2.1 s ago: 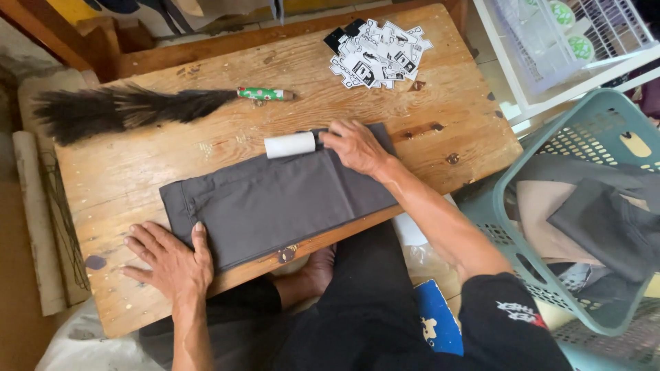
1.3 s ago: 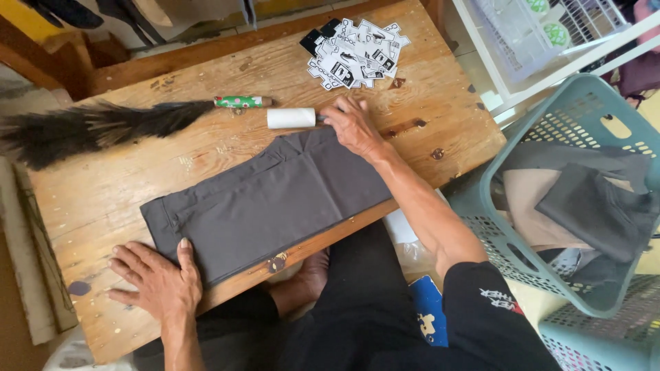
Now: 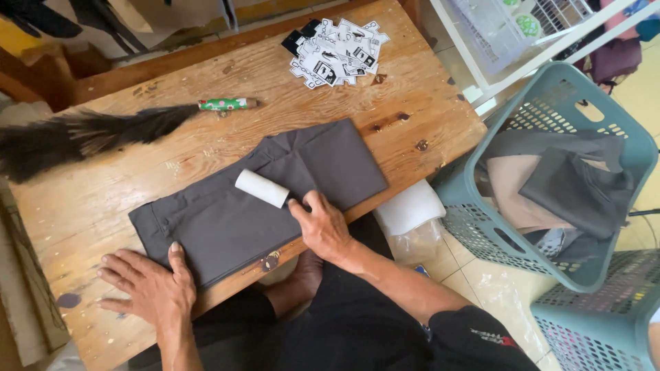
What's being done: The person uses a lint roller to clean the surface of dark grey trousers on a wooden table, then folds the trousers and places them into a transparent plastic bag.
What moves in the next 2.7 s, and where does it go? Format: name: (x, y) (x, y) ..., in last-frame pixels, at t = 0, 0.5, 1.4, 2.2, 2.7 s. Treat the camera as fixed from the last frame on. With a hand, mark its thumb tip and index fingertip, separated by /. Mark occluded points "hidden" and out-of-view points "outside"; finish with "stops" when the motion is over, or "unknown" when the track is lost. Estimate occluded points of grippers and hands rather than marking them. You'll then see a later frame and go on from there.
white lint roller with grey handle: (271, 193) (311, 169) (353, 176) (321, 91) (269, 70)
left hand: (173, 242)/(116, 251) (184, 253)/(169, 222) (181, 251)/(167, 218) (185, 246)/(168, 216) (185, 246)/(169, 216)
right hand: (302, 202)/(296, 194) (336, 185)/(333, 176) (368, 206)/(366, 197) (352, 112)/(353, 97) (269, 38)/(259, 27)

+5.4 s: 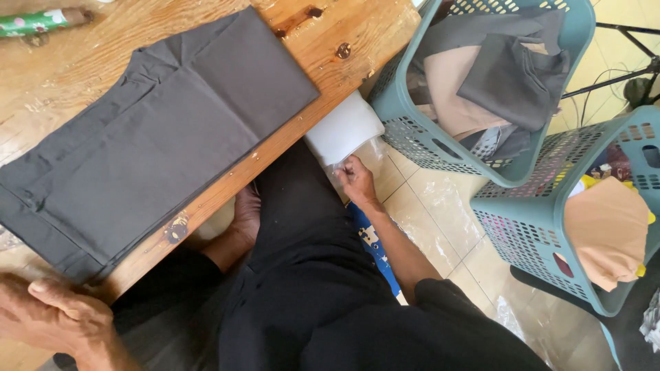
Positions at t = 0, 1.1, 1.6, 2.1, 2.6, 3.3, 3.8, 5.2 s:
transparent plastic zip bag: (361, 165) (216, 193) (161, 224) (192, 311) (165, 316) (105, 228) (101, 210) (101, 173)
right hand: (340, 169)/(339, 165) (248, 112)/(240, 118) (206, 209)/(195, 160) (143, 254)/(137, 237) (123, 224)/(113, 216) (147, 122)/(163, 128) (121, 62)/(128, 68) (142, 71)/(151, 31)

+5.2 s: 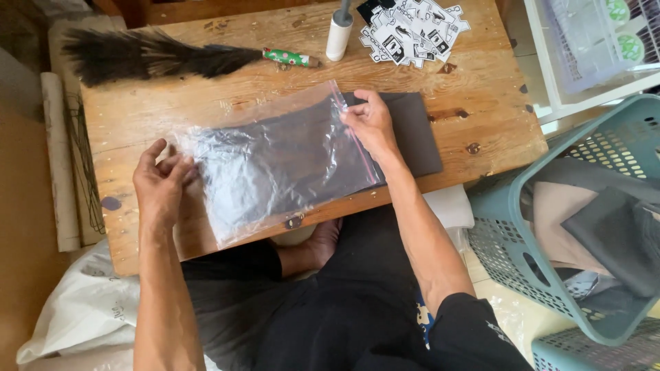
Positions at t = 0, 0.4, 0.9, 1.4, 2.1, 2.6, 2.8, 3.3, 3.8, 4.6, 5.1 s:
left hand: (186, 156)/(162, 142) (187, 164)/(154, 148) (201, 183)/(176, 163) (192, 199)/(196, 183) (161, 156)/(159, 162) (201, 163)/(189, 156) (200, 163)/(185, 155) (201, 165)/(185, 153) (202, 165)/(183, 153) (210, 168)/(183, 155) (211, 167)/(184, 154)
right hand: (341, 115)/(357, 93) (344, 128)/(358, 103) (351, 163)/(361, 136) (363, 157)/(354, 150) (354, 92)/(354, 93) (348, 118)/(352, 102) (349, 121)/(356, 104) (352, 113)/(354, 109) (353, 116)/(358, 109) (361, 127)/(363, 117) (361, 126)/(363, 117)

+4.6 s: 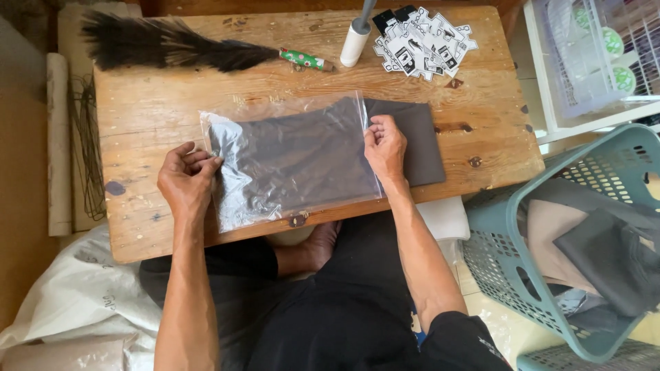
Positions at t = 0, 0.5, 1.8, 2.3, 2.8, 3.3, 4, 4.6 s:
transparent plastic zip bag: (292, 161) (294, 160) (294, 161) (292, 157) (287, 160) (203, 155) (197, 153) (197, 153)
left hand: (220, 159)/(193, 144) (220, 159)/(194, 144) (308, 172)/(305, 155) (363, 192)/(371, 177) (361, 191)/(367, 176) (288, 179)/(289, 164) (337, 149)/(341, 134) (341, 108)/(343, 111)
right hand: (370, 131)/(373, 122) (370, 130)/(373, 122) (433, 160)/(445, 154) (400, 173)/(415, 165) (380, 186)/(401, 172) (375, 188)/(405, 176) (377, 187)/(390, 174) (377, 191)/(383, 187)

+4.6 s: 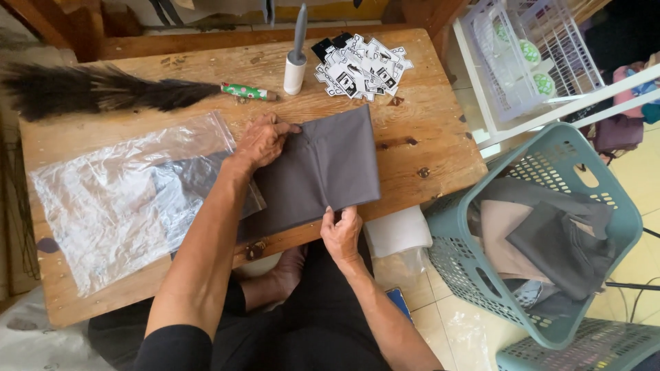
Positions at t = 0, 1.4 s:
dark grey folded trousers: (284, 179) (260, 187)
left hand: (287, 134)/(290, 136) (307, 129)/(297, 125)
right hand: (334, 210)/(339, 206) (321, 213)/(314, 218)

